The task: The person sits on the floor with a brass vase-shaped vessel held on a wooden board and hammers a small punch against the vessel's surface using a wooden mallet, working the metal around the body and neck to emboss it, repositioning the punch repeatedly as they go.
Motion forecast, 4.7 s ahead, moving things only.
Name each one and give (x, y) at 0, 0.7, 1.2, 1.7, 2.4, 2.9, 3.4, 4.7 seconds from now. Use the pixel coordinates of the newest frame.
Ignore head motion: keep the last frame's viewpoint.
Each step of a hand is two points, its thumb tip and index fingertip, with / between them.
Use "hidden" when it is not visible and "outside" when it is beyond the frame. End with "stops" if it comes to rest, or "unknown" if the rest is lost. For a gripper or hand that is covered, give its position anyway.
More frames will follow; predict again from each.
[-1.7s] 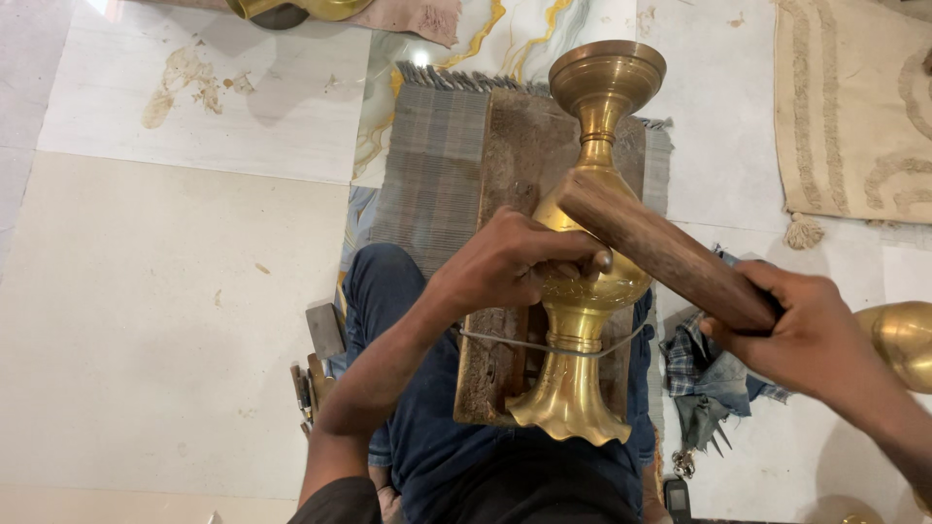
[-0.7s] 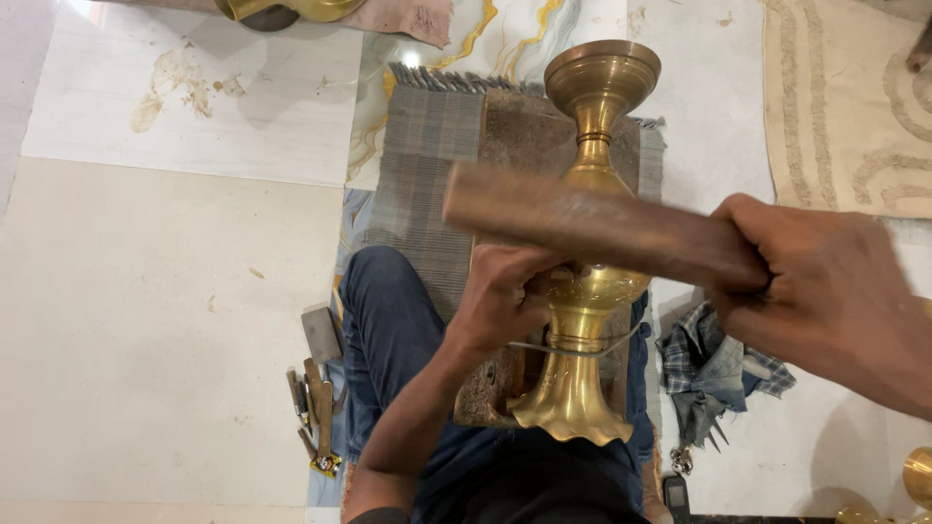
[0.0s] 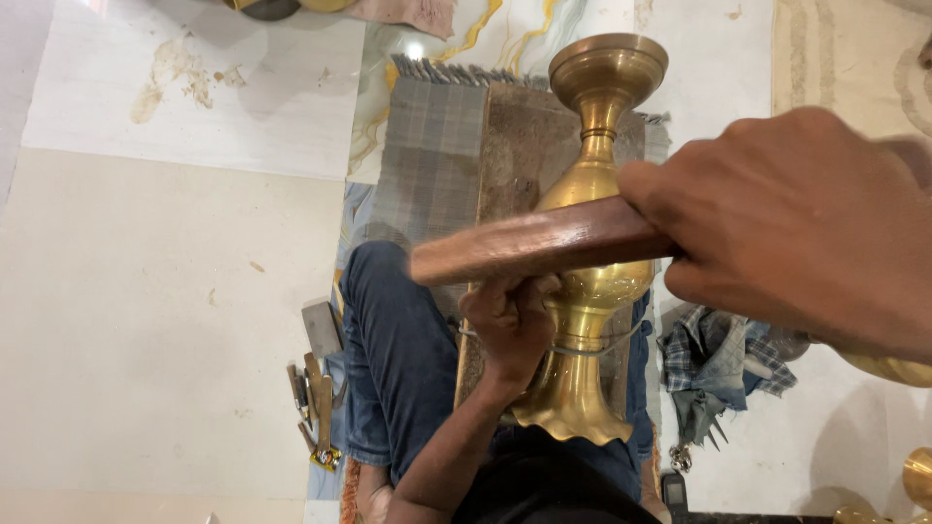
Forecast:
wooden mallet stick: (550, 240) (511, 169) (573, 216) (633, 247) (559, 224) (511, 200) (540, 188) (664, 347)
small metal punch: (549, 249) (530, 250) hidden hidden hidden (551, 256) (539, 246) (569, 223)
left hand: (539, 267)/(549, 260) (532, 265)/(536, 234) (545, 251)/(566, 242) (534, 269)/(568, 248) (539, 263)/(554, 249) (537, 261)/(553, 257) (538, 257)/(549, 229) (574, 251)/(589, 206)
right hand: (691, 249)/(693, 213) (680, 217)/(665, 179) (735, 245)/(730, 221) (761, 292)/(751, 256) (714, 251)/(711, 229) (664, 230)/(655, 191) (683, 200)/(670, 171) (635, 366)/(636, 359)

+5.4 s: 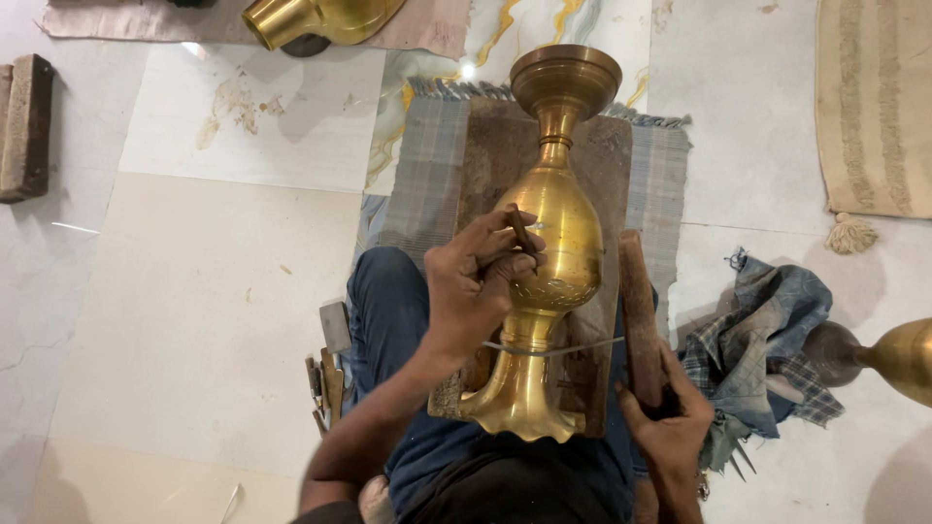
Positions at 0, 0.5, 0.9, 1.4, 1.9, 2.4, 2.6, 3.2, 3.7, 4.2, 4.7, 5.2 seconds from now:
wooden mallet stick: (641, 323) (586, 218) (584, 224) (666, 252) (689, 325) (678, 335) (672, 317) (629, 218) (552, 199) (564, 243) (650, 242) (705, 209)
small metal punch: (523, 234) (529, 251) (550, 254) (576, 257) (583, 279) (557, 237) (522, 233) (550, 246) (540, 250) (550, 242) (560, 234) (557, 242)
left hand: (530, 248)/(533, 210) (522, 256)/(520, 221) (532, 258)/(544, 229) (543, 287)/(580, 246) (565, 299)/(617, 266) (557, 250)/(579, 219) (536, 259)/(534, 221) (533, 245)/(553, 222) (532, 261)/(542, 234) (536, 274)/(547, 254) (534, 256)/(566, 219) (526, 250)/(564, 226)
right hand: (621, 382)/(656, 337) (675, 290)/(661, 209) (719, 271)/(620, 185) (731, 325)/(730, 232) (709, 389)/(750, 337) (666, 409)/(713, 353) (649, 386)/(699, 329) (750, 265)/(688, 178) (693, 260)/(599, 172) (705, 279)/(596, 210) (673, 322)/(678, 262) (749, 312)/(743, 214)

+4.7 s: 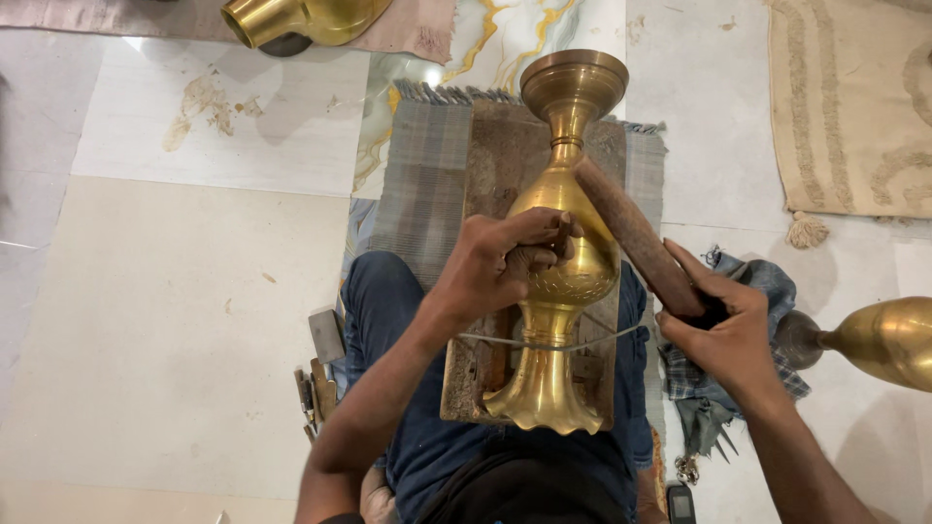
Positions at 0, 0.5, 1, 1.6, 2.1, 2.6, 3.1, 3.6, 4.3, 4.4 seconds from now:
wooden mallet stick: (641, 240) (699, 207) (582, 218) (564, 203) (656, 160) (638, 242) (674, 289) (683, 385) (648, 314) (667, 299)
small metal punch: (564, 233) (561, 241) (526, 257) (530, 250) (562, 236) (559, 254) (578, 281) (598, 310) (560, 264) (561, 258)
left hand: (537, 256)/(571, 218) (529, 250)/(568, 225) (520, 256)/(529, 230) (527, 249)/(535, 237) (536, 265)/(565, 216) (543, 276)/(569, 235) (536, 287)/(576, 256) (552, 289)/(606, 301) (537, 275)/(563, 247) (539, 279)/(564, 244)
right hand: (664, 315)/(668, 258) (742, 301)/(735, 211) (717, 241)/(610, 169) (703, 240)/(609, 178) (702, 250)/(701, 161) (712, 305)/(700, 218) (727, 356)/(725, 285) (696, 425)/(733, 400) (660, 378)/(689, 328) (682, 364)/(714, 309)

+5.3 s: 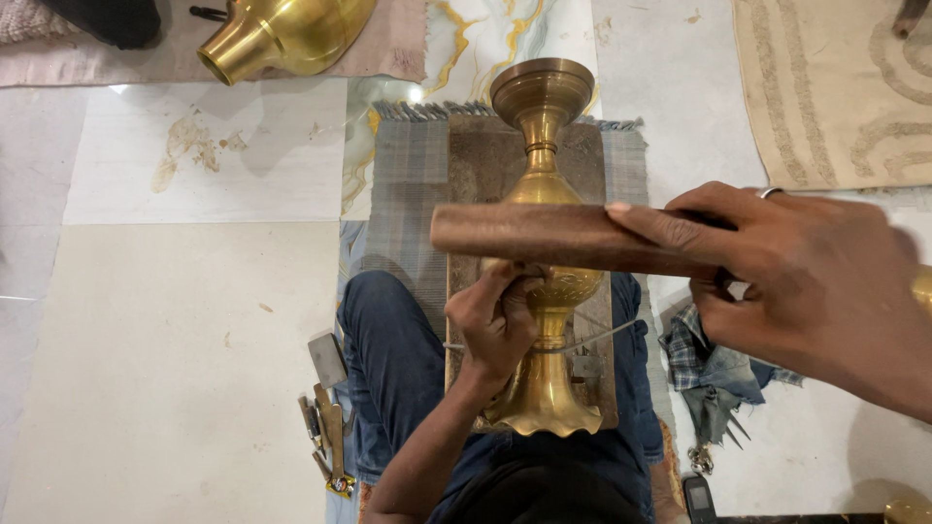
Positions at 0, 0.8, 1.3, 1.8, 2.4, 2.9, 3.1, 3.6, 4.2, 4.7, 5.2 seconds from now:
wooden mallet stick: (580, 239) (604, 272) (665, 345) (639, 261) (574, 247) (560, 231) (588, 195) (634, 246) (636, 277) (627, 259) (644, 266)
left hand: (516, 272)/(531, 256) (524, 300)/(560, 270) (526, 275)/(550, 266) (533, 263)/(543, 241) (519, 282)/(522, 258) (525, 282)/(533, 255) (535, 277)/(549, 246) (529, 269)/(550, 232) (512, 272)/(536, 247) (517, 274)/(534, 245) (516, 292)/(544, 272)
right hand: (719, 282)/(627, 213) (697, 320)/(690, 255) (664, 396)/(704, 351) (675, 318)/(686, 263) (699, 278)/(623, 223) (692, 285)/(622, 211) (700, 269)/(662, 167) (711, 314)/(704, 244) (649, 342)/(674, 282) (746, 314)/(690, 227) (727, 322)/(706, 236)

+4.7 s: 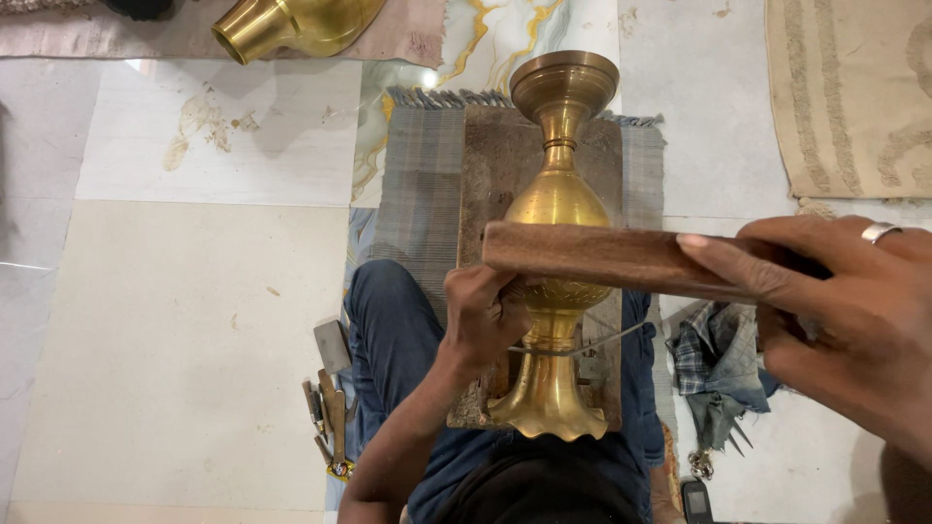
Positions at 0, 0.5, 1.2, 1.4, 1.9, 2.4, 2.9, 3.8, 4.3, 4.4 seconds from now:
wooden mallet stick: (641, 262) (659, 271) (724, 293) (697, 289) (663, 237) (644, 261) (670, 297) (656, 266) (731, 305) (654, 315)
small metal punch: hidden hidden (584, 265) (580, 266) (563, 257) hidden hidden (568, 266) (588, 292) (575, 288)
left hand: (527, 271)/(546, 243) (525, 288)/(554, 270) (547, 272)/(592, 249) (551, 285)/(584, 255) (532, 272)/(570, 244) (533, 272)/(564, 255) (532, 274)/(582, 263) (545, 283)/(572, 248) (535, 292)/(586, 276) (538, 290)/(591, 280)
right hand: (760, 325)/(709, 233) (741, 332)/(727, 244) (737, 355)/(773, 287) (740, 353)/(752, 281) (723, 313)/(704, 207) (716, 317)/(703, 236) (740, 347)/(737, 304) (697, 330)/(705, 256) (740, 362)/(789, 305) (736, 367)/(728, 318)

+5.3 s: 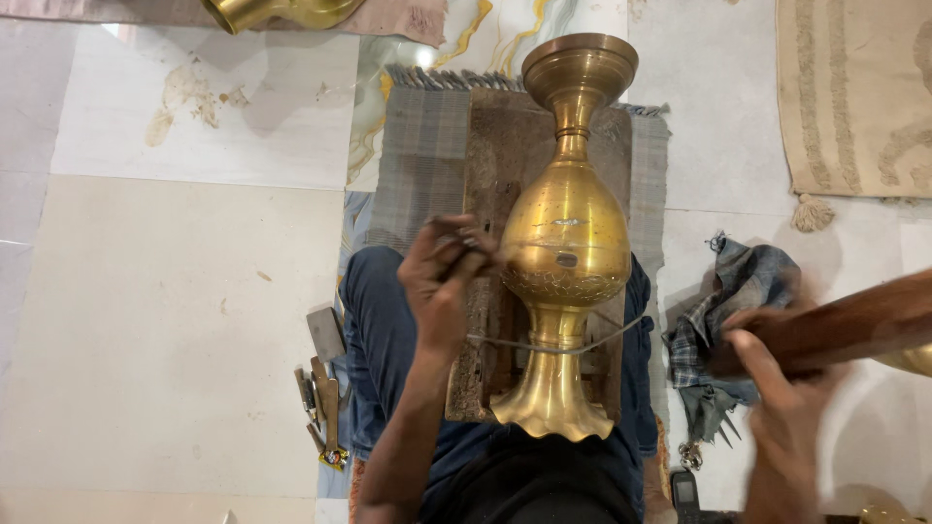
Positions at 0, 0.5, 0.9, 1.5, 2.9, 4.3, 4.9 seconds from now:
wooden mallet stick: (837, 329) (731, 450) (685, 404) (691, 402) (664, 306) hidden hidden
small metal punch: (473, 243) (449, 325) (494, 318) (465, 318) (435, 335) hidden hidden
brass vase with fluted rim: (565, 236) (564, 233) (564, 241) (562, 241) (547, 227) (540, 224) (534, 354)
grey cord loop: (553, 349) (553, 349) (553, 349) (553, 349) (553, 349) (524, 314) (546, 255)
left hand: (474, 250)/(470, 225) (460, 342)/(449, 312) (511, 334)/(501, 300) (482, 333)/(471, 300) (437, 315)/(440, 330) (552, 374)/(506, 299) (514, 458)/(509, 426)
right hand: (731, 342)/(746, 326) (773, 457)/(676, 422) (743, 397)/(637, 393) (753, 383)/(630, 394) (646, 312)/(663, 272) (720, 232)/(694, 267) (626, 205)/(631, 226)

